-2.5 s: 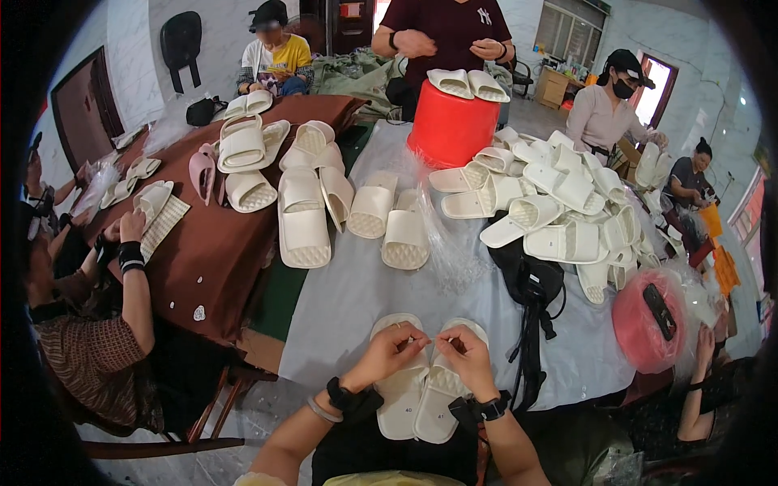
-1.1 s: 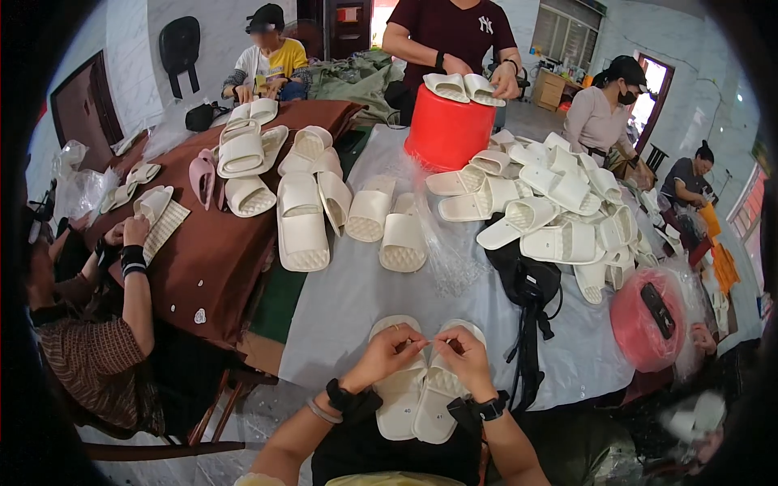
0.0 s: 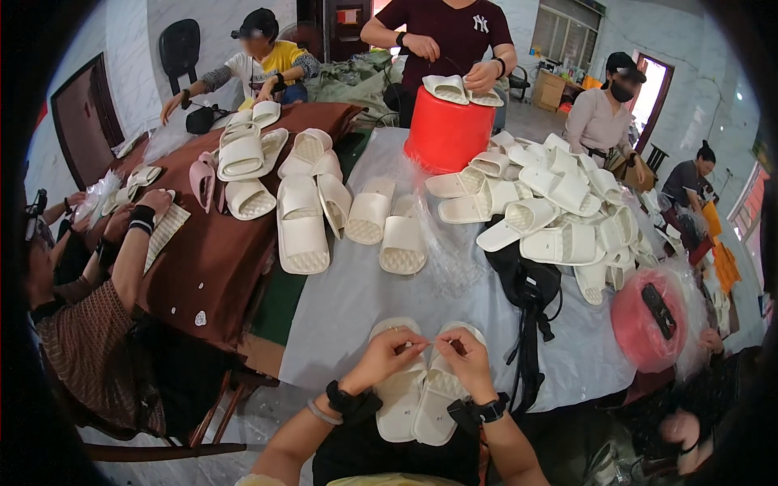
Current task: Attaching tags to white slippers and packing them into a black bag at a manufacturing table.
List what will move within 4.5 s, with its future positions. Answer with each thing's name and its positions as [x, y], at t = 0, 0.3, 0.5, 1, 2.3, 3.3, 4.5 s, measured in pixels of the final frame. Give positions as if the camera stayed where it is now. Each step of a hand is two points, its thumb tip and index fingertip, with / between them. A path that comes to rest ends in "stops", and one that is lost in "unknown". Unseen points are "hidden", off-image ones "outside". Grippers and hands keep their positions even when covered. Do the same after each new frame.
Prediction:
right hand: [438, 345]/[439, 341] [437, 345]/[437, 341] [438, 345]/[438, 341] [438, 345]/[439, 341] [438, 344]/[438, 341] [433, 348]/[433, 344] [415, 399]/[408, 397]

